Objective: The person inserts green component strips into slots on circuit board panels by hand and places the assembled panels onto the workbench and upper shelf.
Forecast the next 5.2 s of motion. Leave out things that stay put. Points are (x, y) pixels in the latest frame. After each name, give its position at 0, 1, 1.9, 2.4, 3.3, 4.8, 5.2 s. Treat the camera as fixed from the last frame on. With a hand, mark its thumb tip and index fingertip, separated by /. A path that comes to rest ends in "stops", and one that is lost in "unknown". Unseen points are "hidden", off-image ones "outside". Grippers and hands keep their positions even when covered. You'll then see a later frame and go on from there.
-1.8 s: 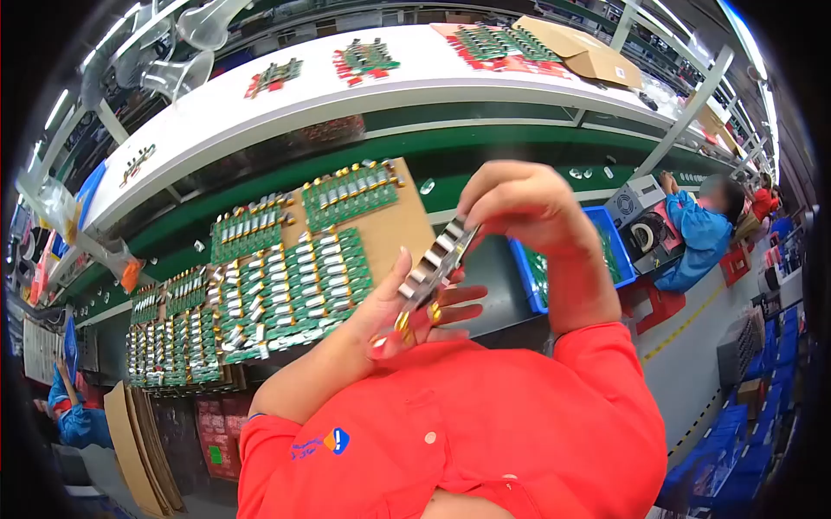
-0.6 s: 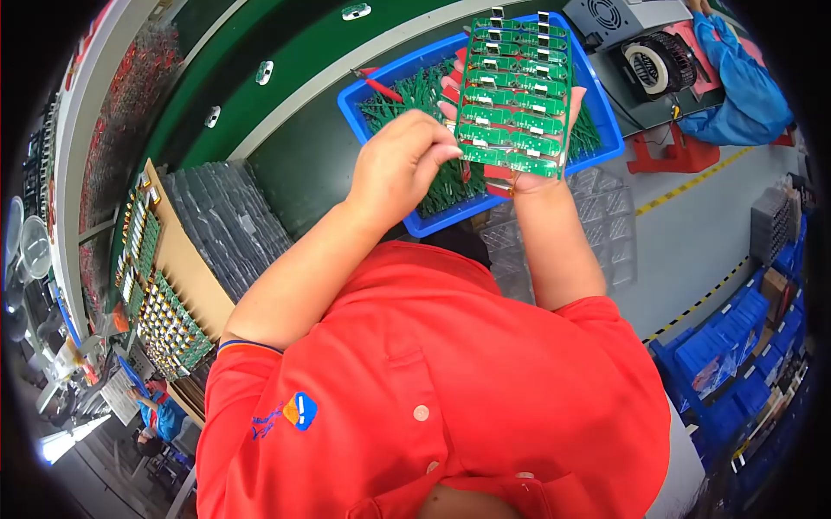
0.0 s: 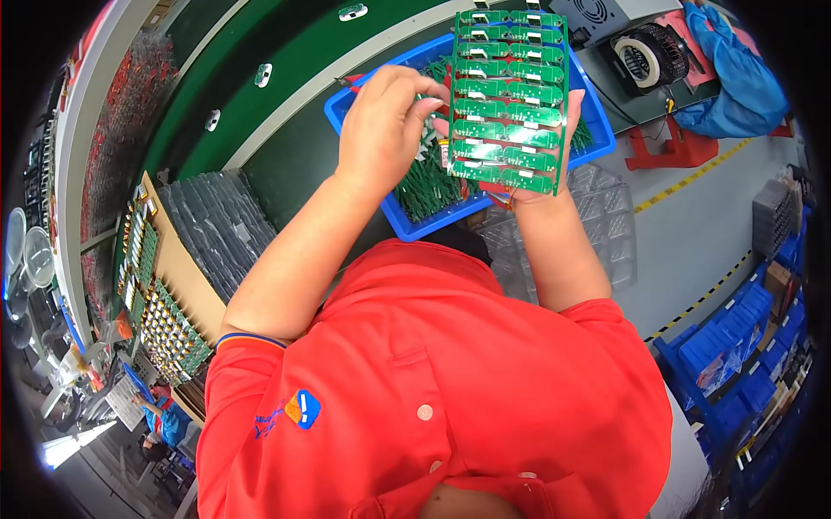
green circuit board panel: (508, 104) (498, 123) (475, 160) (474, 167) (467, 157) (482, 147) (486, 145)
left hand: (436, 105)/(436, 92) (429, 63)/(424, 49) (440, 67)/(440, 55) (442, 104)/(444, 90) (445, 119)/(449, 104) (458, 177)/(455, 171) (460, 188)/(457, 176)
right hand: (587, 91)/(485, 53) (593, 114)/(458, 83) (557, 156)/(436, 127) (552, 146)/(438, 131) (534, 136)/(438, 122) (542, 122)/(467, 107) (548, 119)/(472, 102)

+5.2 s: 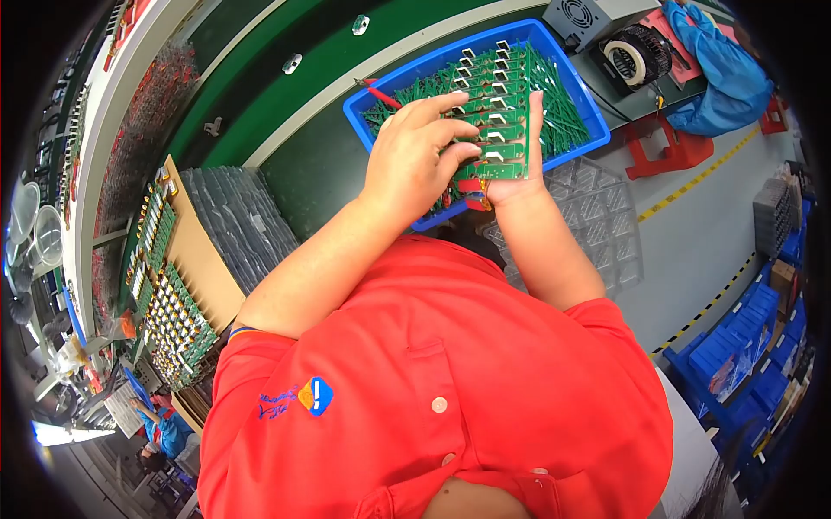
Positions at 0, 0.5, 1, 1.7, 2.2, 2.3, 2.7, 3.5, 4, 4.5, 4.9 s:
green circuit board panel: (491, 114) (495, 109) (491, 103) (492, 100) (483, 101) (483, 102) (483, 111) (467, 127) (462, 115) (442, 122) (447, 115)
left hand: (471, 148)/(468, 138) (471, 157)/(468, 147) (488, 156)/(481, 145) (485, 118)/(476, 108) (482, 104)/(473, 97) (478, 94)/(468, 87) (483, 89)/(475, 84) (474, 49)/(465, 48) (405, 61)/(397, 48) (396, 61)/(399, 59) (363, 62)/(371, 90)
right hand: (542, 96)/(477, 81) (547, 90)/(483, 74) (542, 86)/(478, 73) (533, 94)/(467, 79) (525, 108)/(453, 82) (523, 109)/(455, 83) (516, 116)/(457, 87) (497, 124)/(448, 95) (458, 123)/(491, 80) (463, 129)/(432, 91) (520, 101)/(472, 89)

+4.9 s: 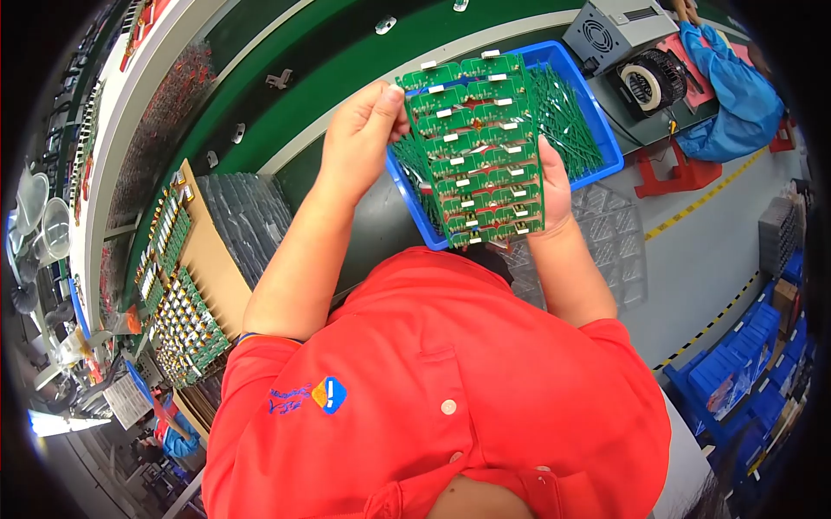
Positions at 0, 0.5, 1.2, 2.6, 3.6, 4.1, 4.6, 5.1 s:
green circuit board panel: (475, 149) (464, 189) (487, 167) (537, 136) (548, 142) (554, 147) (541, 148) (527, 150)
left hand: (396, 91)/(402, 119) (373, 101)/(405, 149) (455, 208)/(440, 240) (359, 219)/(319, 214) (411, 195)/(399, 171) (378, 192)/(367, 171) (326, 186)/(298, 188) (406, 188)/(395, 165)
right hand: (545, 138)/(501, 125) (505, 146)/(460, 145) (544, 129)/(499, 116) (591, 127)/(561, 110) (596, 129)/(569, 117) (603, 138)/(573, 123) unknown

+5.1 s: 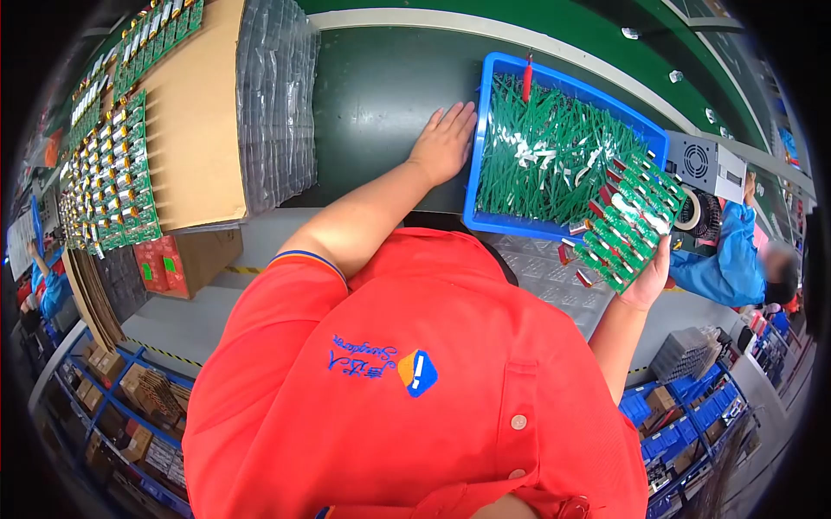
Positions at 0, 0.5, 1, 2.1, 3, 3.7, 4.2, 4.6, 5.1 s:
green circuit board panel: (630, 221) (612, 195) (589, 166) (375, 90) (361, 66) stops
left hand: (468, 144)/(474, 115) (416, 175)/(400, 133) (427, 129)/(409, 87) (416, 204)/(430, 177) (355, 204)/(379, 220) (321, 190)/(348, 197) (315, 221)/(312, 234) (448, 200)/(451, 160) (416, 105)/(382, 80)

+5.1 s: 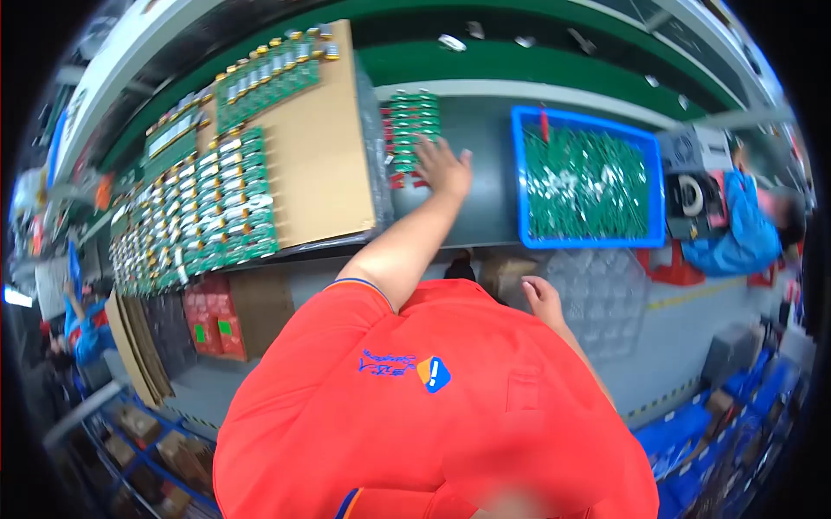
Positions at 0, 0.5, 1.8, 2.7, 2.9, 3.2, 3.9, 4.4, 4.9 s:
green circuit board panel: (239, 197) (239, 194) (641, 216) (654, 206) (653, 206) (655, 207) (650, 213) (647, 220) (646, 219)
left hand: (469, 156)/(439, 139) (293, 249)/(247, 200) (659, 166)/(659, 163) (630, 211)/(634, 203) (636, 206)/(641, 199) (642, 195)/(650, 186) (647, 179)/(652, 173) (651, 172)/(654, 167) (649, 163)/(652, 156)
right hand: (525, 287)/(525, 282) (476, 188)/(468, 184) (693, 226)/(654, 177) (694, 223)/(666, 180) (689, 222)/(666, 182) (689, 225)/(675, 189) (693, 234)/(666, 191) (693, 242)/(655, 196) (696, 241)/(656, 196)

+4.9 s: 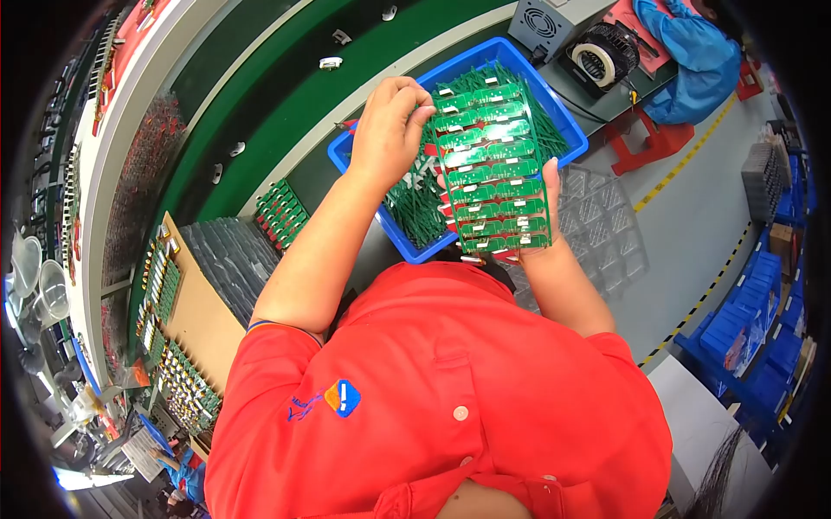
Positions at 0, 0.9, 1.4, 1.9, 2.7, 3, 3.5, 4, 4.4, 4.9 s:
green circuit board panel: (491, 166) (461, 170) (446, 182) (442, 185) (436, 183) (435, 182) (445, 171) (450, 163) (457, 153) (459, 148)
left hand: (428, 111)/(424, 102) (435, 119)/(431, 107) (421, 143)/(419, 137) (424, 160)/(423, 152) (425, 187)/(424, 178) (423, 184)/(418, 178) (437, 183)/(435, 177) (445, 188)/(443, 181) (451, 198)/(447, 190) (454, 208)/(451, 198)
right hand: (561, 152)/(473, 136) (510, 152)/(441, 155) (494, 155)/(428, 158) (484, 155)/(424, 160) (479, 153)/(421, 157) (478, 148)/(420, 153) (488, 141)/(432, 145) (496, 134)/(439, 136) (503, 127)/(448, 126) (500, 121)/(446, 118)

